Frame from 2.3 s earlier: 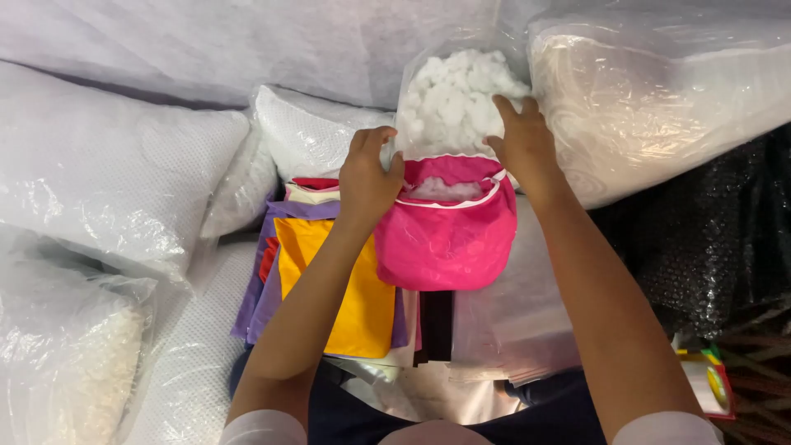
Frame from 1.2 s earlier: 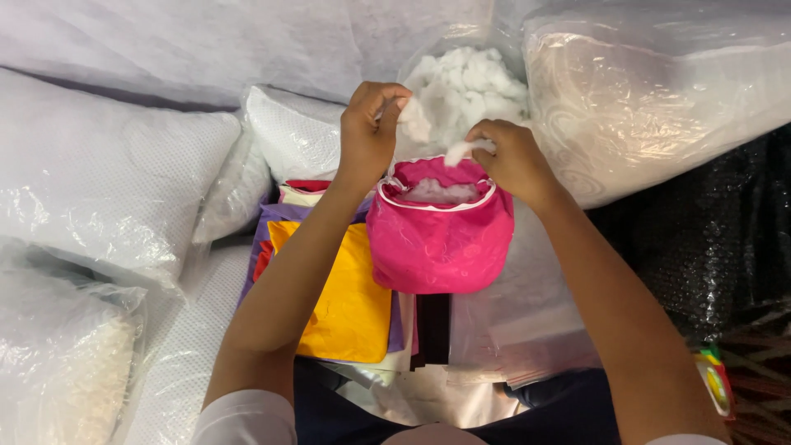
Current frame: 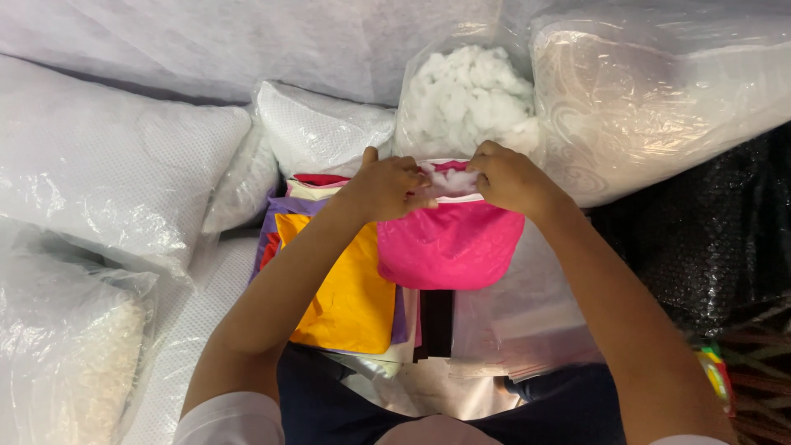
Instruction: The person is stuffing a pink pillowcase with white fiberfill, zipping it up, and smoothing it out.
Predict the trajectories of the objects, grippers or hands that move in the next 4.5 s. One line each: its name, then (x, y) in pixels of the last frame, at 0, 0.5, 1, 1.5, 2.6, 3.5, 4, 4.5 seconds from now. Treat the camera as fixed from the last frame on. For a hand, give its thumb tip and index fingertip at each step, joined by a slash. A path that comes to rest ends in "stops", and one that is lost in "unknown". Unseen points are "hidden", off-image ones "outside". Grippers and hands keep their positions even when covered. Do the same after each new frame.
pink zippered pillowcase: (449, 230) (448, 227) (447, 225) (448, 225) (449, 220) (438, 236) (427, 233) (432, 236)
left hand: (434, 196)/(425, 188) (404, 195)/(406, 184) (410, 201)/(413, 190) (416, 198)/(419, 185) (452, 255)/(403, 223) (409, 250)/(385, 250) (412, 232)/(393, 226) (419, 232)/(392, 226)
right hand: (482, 178)/(471, 172) (491, 203)/(489, 191) (496, 198)/(488, 185) (498, 204)/(495, 192) (480, 227)/(508, 178) (535, 202)/(489, 207) (485, 208)/(468, 211) (472, 207)/(458, 209)

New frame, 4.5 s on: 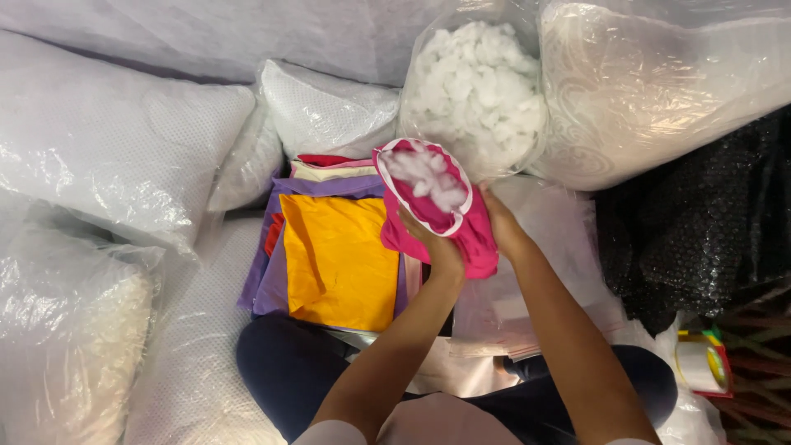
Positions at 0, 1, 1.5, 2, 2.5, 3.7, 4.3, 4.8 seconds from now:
pink zippered pillowcase: (435, 210) (448, 211) (459, 220) (427, 257) (424, 253) stops
left hand: (422, 206)/(394, 200) (391, 167)/(383, 162) (396, 183)/(395, 176) (340, 247)/(336, 245) (361, 270)/(348, 260) (370, 266)/(351, 257) (366, 268)/(362, 264) (381, 276)/(356, 258)
right hand: (477, 180)/(462, 184) (513, 187)/(511, 175) (510, 252)/(504, 250) (416, 301)/(414, 285) (424, 260)/(428, 231) (401, 244)/(404, 220) (427, 238)/(433, 210) (433, 274)/(434, 248)

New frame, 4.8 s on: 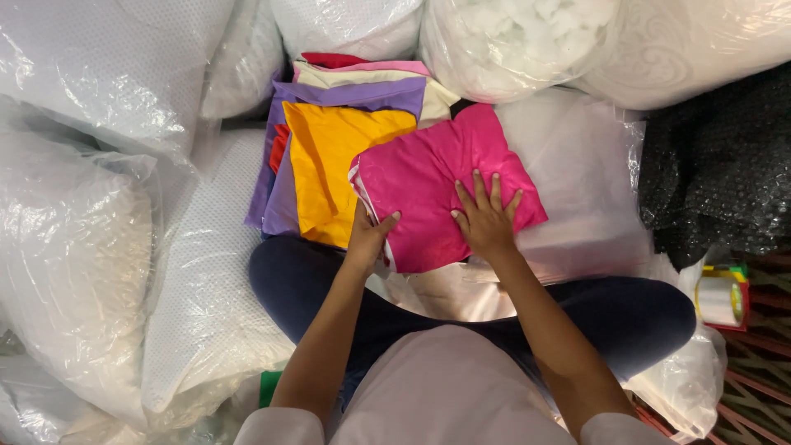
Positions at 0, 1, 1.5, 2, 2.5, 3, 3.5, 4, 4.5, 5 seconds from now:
pink zippered pillowcase: (442, 188) (446, 186) (449, 183) (450, 184) (448, 187) (449, 189) (445, 188) (449, 189) (449, 180) (441, 170)
left hand: (397, 212)/(368, 189) (385, 197)/(365, 180) (359, 169)/(360, 160) (380, 206)/(365, 171) (364, 205)/(351, 190) (376, 197)/(377, 196) (368, 191)/(363, 180) (364, 162)/(365, 168) (363, 144)/(364, 149) (350, 155)/(338, 152)
right hand: (453, 211)/(457, 182) (404, 188)/(404, 161) (437, 159)/(438, 132) (407, 177)/(407, 144) (398, 204)/(397, 171) (406, 216)/(403, 186) (469, 204)/(478, 174) (486, 179)/(500, 147) (458, 168)/(462, 142) (456, 182)/(458, 155)

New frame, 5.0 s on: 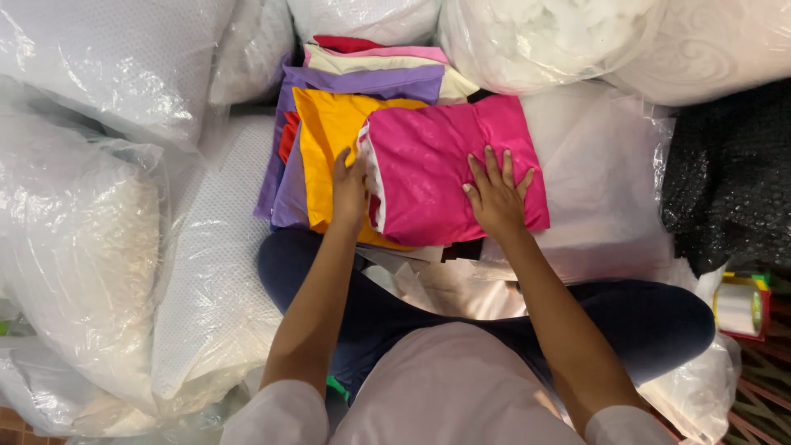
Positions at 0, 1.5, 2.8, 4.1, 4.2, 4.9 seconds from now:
pink zippered pillowcase: (451, 172) (491, 196) (523, 195) (453, 195) (457, 191) (480, 196)
left hand: (358, 155)/(347, 151) (414, 135)/(407, 137) (438, 99)/(437, 92) (362, 174)/(353, 164) (365, 171)/(351, 159) (407, 97)/(404, 47)
right hand: (466, 184)/(469, 156) (534, 198)/(563, 178) (565, 200)/(619, 157) (429, 274)/(422, 252) (453, 236)/(452, 213) (594, 9)/outside

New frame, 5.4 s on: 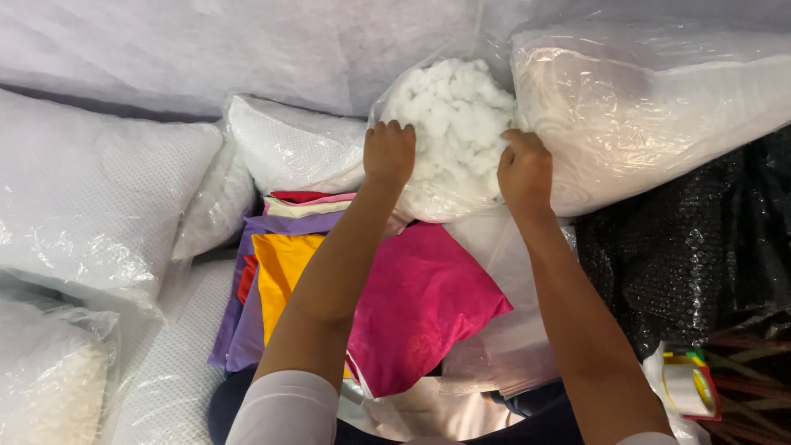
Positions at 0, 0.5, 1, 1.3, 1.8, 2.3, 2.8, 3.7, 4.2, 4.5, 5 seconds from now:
pink zippered pillowcase: (420, 303) (420, 303) (420, 303) (420, 303) (420, 303) (420, 303) (420, 303) (419, 291) (434, 280) (437, 280) (449, 284)
handful of white fiberfill: hidden (506, 139) (533, 117) (503, 148) (505, 155) (408, 218) (334, 305) (425, 301) (437, 286) (446, 285) hidden
tuft of white fiberfill: hidden hidden hidden hidden (404, 85) (403, 227) (334, 305) (421, 299) (429, 284) (422, 276) hidden
left hand: (402, 143)/(404, 136) (389, 104)/(390, 98) (419, 142)/(428, 114) (428, 129)/(431, 119) (396, 85)/(393, 87) (394, 194)/(412, 182) (331, 289)/(322, 283) (414, 296)/(412, 269) (418, 290)/(419, 272) (402, 279)/(406, 264) (390, 273)/(410, 258)
right hand: (516, 145)/(502, 136) (500, 140)/(498, 129) (541, 115)/(548, 103) (501, 153)/(493, 137) (495, 157)/(498, 143) (413, 228)/(405, 206) (358, 348)/(382, 324) (464, 300)/(435, 286) (446, 297)/(468, 267) (464, 293)/(480, 265) (449, 303)/(461, 278)

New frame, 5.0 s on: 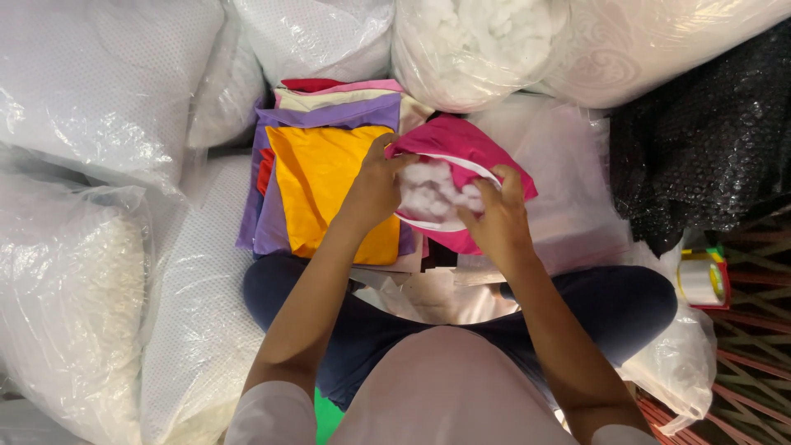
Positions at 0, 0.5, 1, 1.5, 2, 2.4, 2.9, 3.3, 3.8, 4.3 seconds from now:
pink zippered pillowcase: (460, 182) (452, 180) (452, 175) (451, 167) (426, 190) (418, 192) (418, 187) (411, 185) (410, 189) (408, 191)
left hand: (398, 176)/(420, 160) (391, 164)/(414, 149) (398, 164)/(392, 131) (406, 142)/(374, 99) (345, 199)/(360, 187) (335, 202)/(342, 190) (362, 199)/(352, 195) (329, 185)/(341, 189) (329, 194)/(311, 181) (332, 193)/(320, 169)
right hand: (460, 210)/(474, 184) (487, 196)/(480, 183) (494, 202)/(497, 172) (479, 209)/(479, 196) (415, 231)/(409, 212) (394, 228)/(389, 195) (397, 209)/(394, 176) (362, 229)/(354, 204) (400, 198)/(394, 166) (435, 203)/(434, 177)

